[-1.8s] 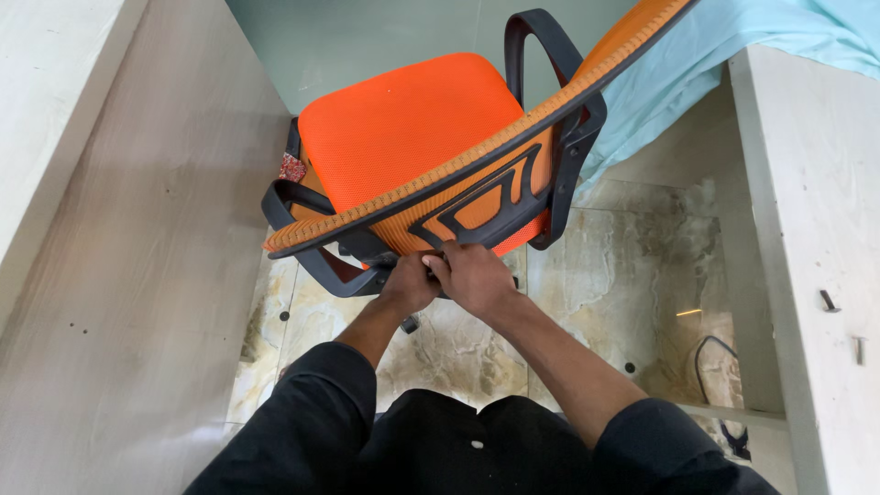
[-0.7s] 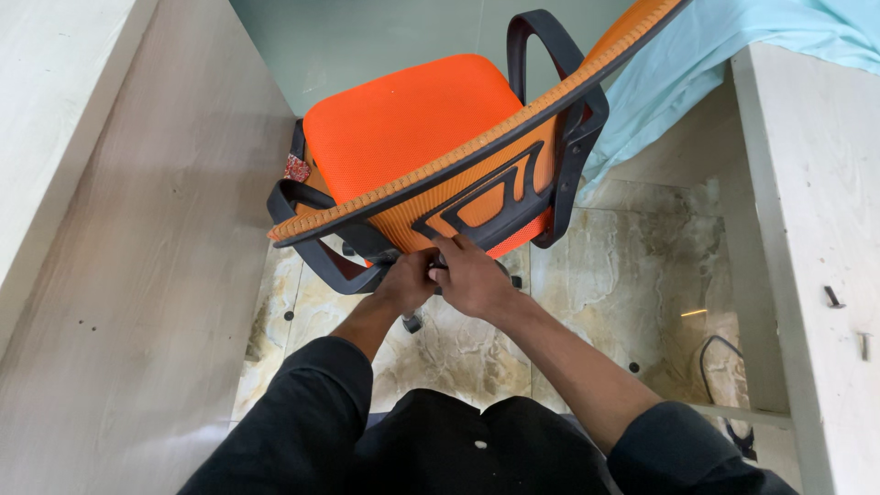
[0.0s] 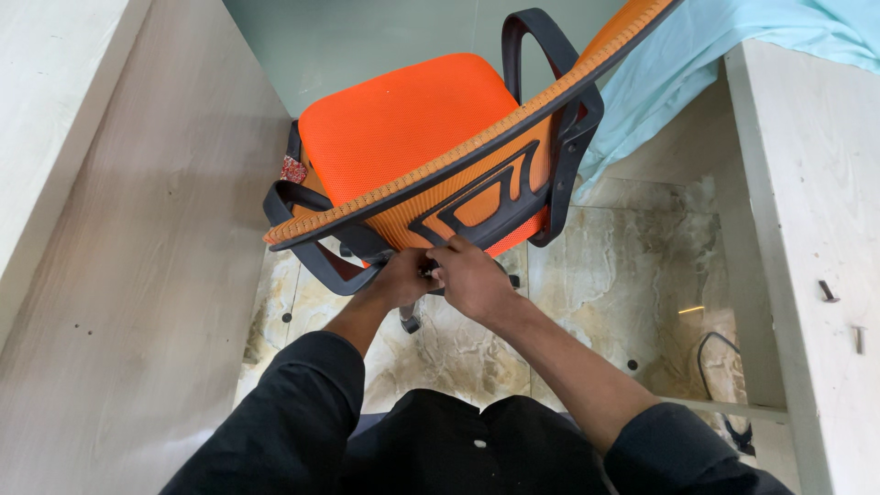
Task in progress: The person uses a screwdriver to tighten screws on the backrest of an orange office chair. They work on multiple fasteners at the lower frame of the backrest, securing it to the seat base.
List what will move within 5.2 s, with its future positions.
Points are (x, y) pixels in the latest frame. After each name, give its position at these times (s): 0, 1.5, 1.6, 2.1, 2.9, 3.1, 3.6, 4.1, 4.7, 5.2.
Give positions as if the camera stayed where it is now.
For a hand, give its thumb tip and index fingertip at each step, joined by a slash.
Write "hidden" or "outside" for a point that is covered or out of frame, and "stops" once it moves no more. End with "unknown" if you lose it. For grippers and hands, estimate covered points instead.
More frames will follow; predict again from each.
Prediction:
screwdriver with dark red handle: (436, 274) hidden hidden hidden hidden hidden hidden hidden hidden (434, 254)
right hand: (434, 273)/(428, 252) (422, 267)/(428, 254) (426, 266)/(436, 253) (419, 257)/(432, 246) (430, 267)/(439, 250) (433, 263)/(454, 262) (433, 272)/(443, 256) (439, 274)/(427, 257) (425, 264)/(446, 259) (427, 267)/(444, 259)

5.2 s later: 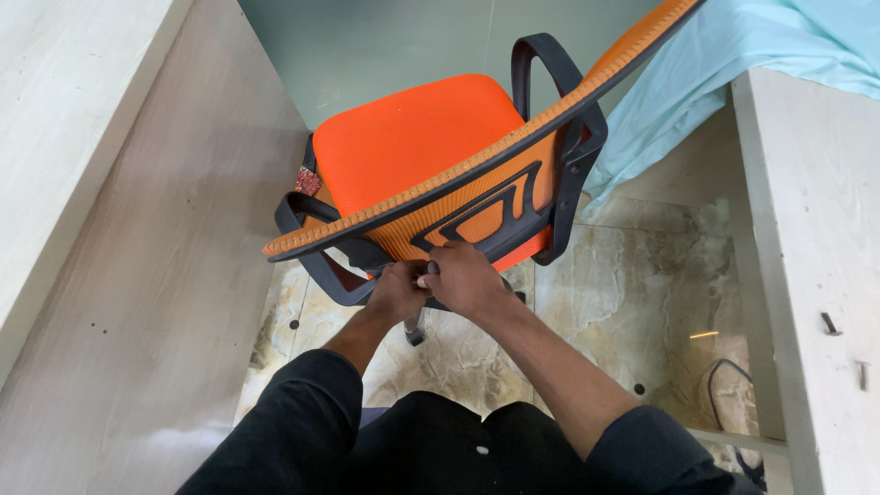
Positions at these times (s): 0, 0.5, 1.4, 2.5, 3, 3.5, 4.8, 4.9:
left hand: (432, 286)/(432, 273) (435, 285)/(437, 271) (437, 289)/(433, 281) (441, 289)/(436, 276) (437, 298)/(434, 284) (443, 291)/(438, 274) (435, 299)/(431, 285) (435, 296)/(440, 290)
right hand: (424, 282)/(442, 275) (432, 273)/(423, 256) (425, 284)/(425, 269) (425, 275)/(448, 277) (429, 292)/(439, 281) (431, 266)/(453, 277) (426, 295)/(425, 282) (443, 302)/(418, 283)

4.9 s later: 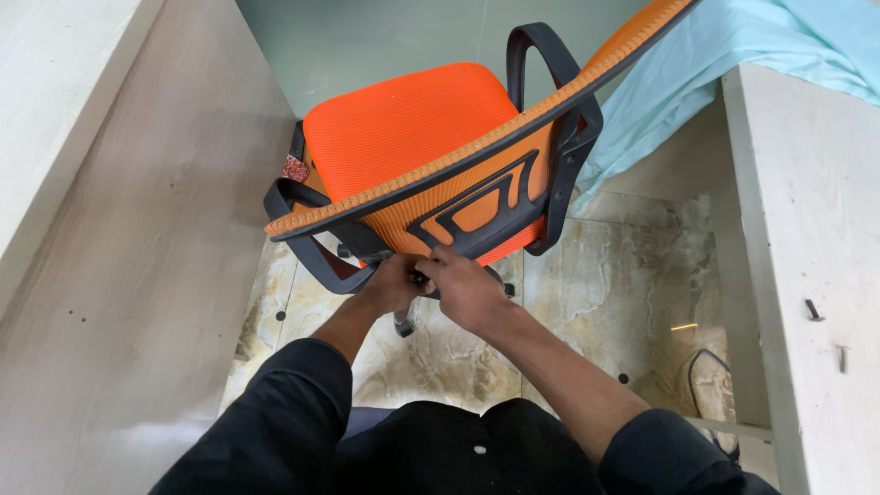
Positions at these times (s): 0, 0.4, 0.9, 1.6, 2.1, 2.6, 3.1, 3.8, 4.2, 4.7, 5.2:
left hand: (433, 283)/(438, 277) (435, 273)/(434, 267) (440, 279)/(442, 264) (439, 285)/(436, 273) (441, 281)/(437, 272) (439, 279)/(439, 270) (437, 279)/(435, 271) (445, 282)/(441, 272) (436, 277)/(445, 259) (429, 281)/(436, 274) (435, 278)/(437, 274)
right hand: (444, 287)/(418, 268) (425, 269)/(422, 249) (436, 263)/(444, 258) (445, 283)/(425, 256) (446, 279)/(428, 257) (451, 277)/(439, 262) (422, 267)/(435, 263) (438, 274)/(430, 257) (450, 279)/(434, 264) (427, 269)/(439, 264) (418, 266)/(440, 276)

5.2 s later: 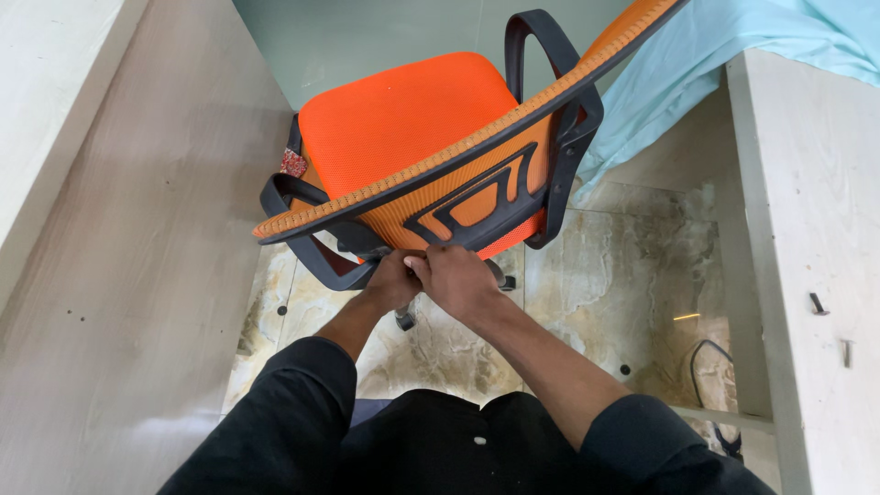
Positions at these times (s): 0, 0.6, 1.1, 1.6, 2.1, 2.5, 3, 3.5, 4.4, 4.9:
orange office chair: (436, 169) (435, 171) (435, 169) (451, 172) (503, 187) (493, 179) (492, 173) (489, 179) (473, 168) (476, 169)
black chair armrest: (308, 252) (305, 251) (307, 246) (336, 210) (371, 227) (369, 248) (364, 240) (366, 261) (357, 198) (354, 187)
screwdriver with dark red handle: hidden (437, 270) (414, 243) (405, 260) (526, 281) (532, 241) (523, 234) (525, 239) (509, 319) (510, 332)
small metal bolt: hidden hidden (337, 292) (373, 285) (406, 280) hidden hidden hidden hidden hidden
left hand: (431, 274)/(433, 270) (383, 254)/(374, 253) (339, 259)/(343, 261) (374, 249)/(378, 252) (411, 248)/(397, 252) (403, 269)/(397, 269) (405, 248)/(401, 256) (413, 268)/(408, 280) (405, 216)/(384, 232) (385, 201)/(373, 210)
right hand: (413, 264)/(436, 273) (433, 276)/(442, 268) (408, 261)/(407, 226) (412, 271)/(388, 249) (444, 261)/(429, 233) (450, 233)/(439, 217) (449, 230)/(438, 214) (450, 243)/(433, 224) (454, 289)/(466, 275) (456, 299)/(474, 290)

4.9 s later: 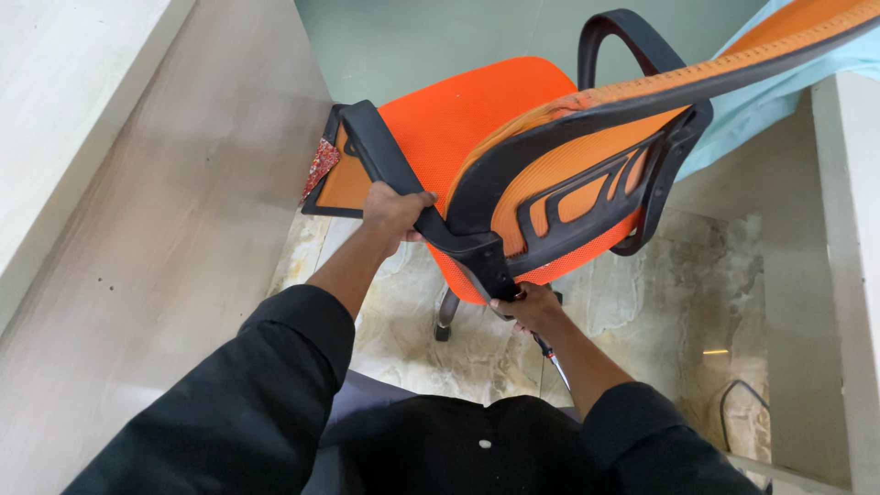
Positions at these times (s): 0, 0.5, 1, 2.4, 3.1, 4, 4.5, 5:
black chair armrest: (399, 179) (395, 190) (395, 197) (388, 200) (386, 198) stops
screwdriver with dark red handle: (545, 348) (498, 345) (501, 343) (526, 312) (498, 329) (491, 327) stops
left hand: (434, 196)/(419, 204) (398, 224)/(397, 206) (455, 271)/(446, 257) (441, 272)/(440, 256) (444, 271)/(438, 262) stops
right hand: (491, 307)/(509, 300) (456, 287)/(468, 293) (454, 285)/(468, 293) (564, 319)/(544, 327) (500, 366)/(501, 343) (493, 344)/(484, 341) (493, 344)/(483, 340) (487, 341)/(490, 332)

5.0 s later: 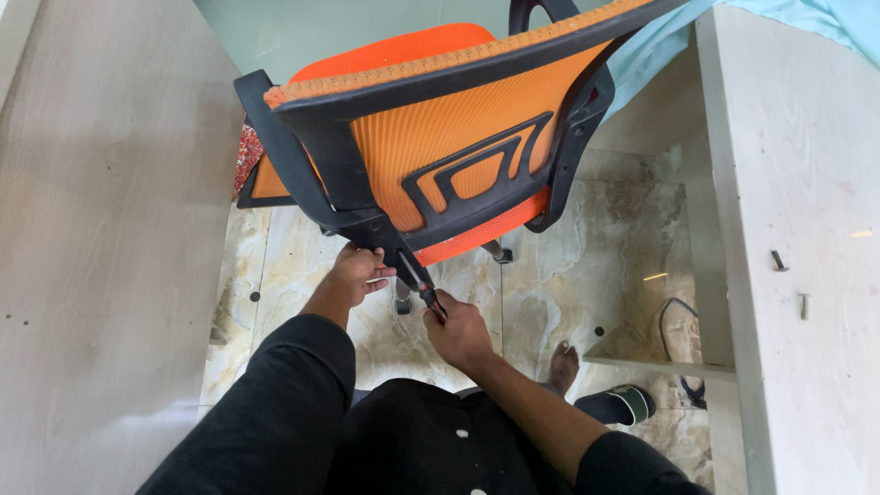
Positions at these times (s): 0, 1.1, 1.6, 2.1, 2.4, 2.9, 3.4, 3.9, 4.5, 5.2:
right hand: (426, 311)/(429, 302) (419, 311)/(432, 308) (420, 307)/(411, 304) (419, 308)/(426, 291) (428, 316)/(424, 309) (422, 314)/(435, 302) (409, 304)/(409, 313) (431, 308)/(435, 297) (435, 314)/(435, 277) (428, 311)/(434, 300)

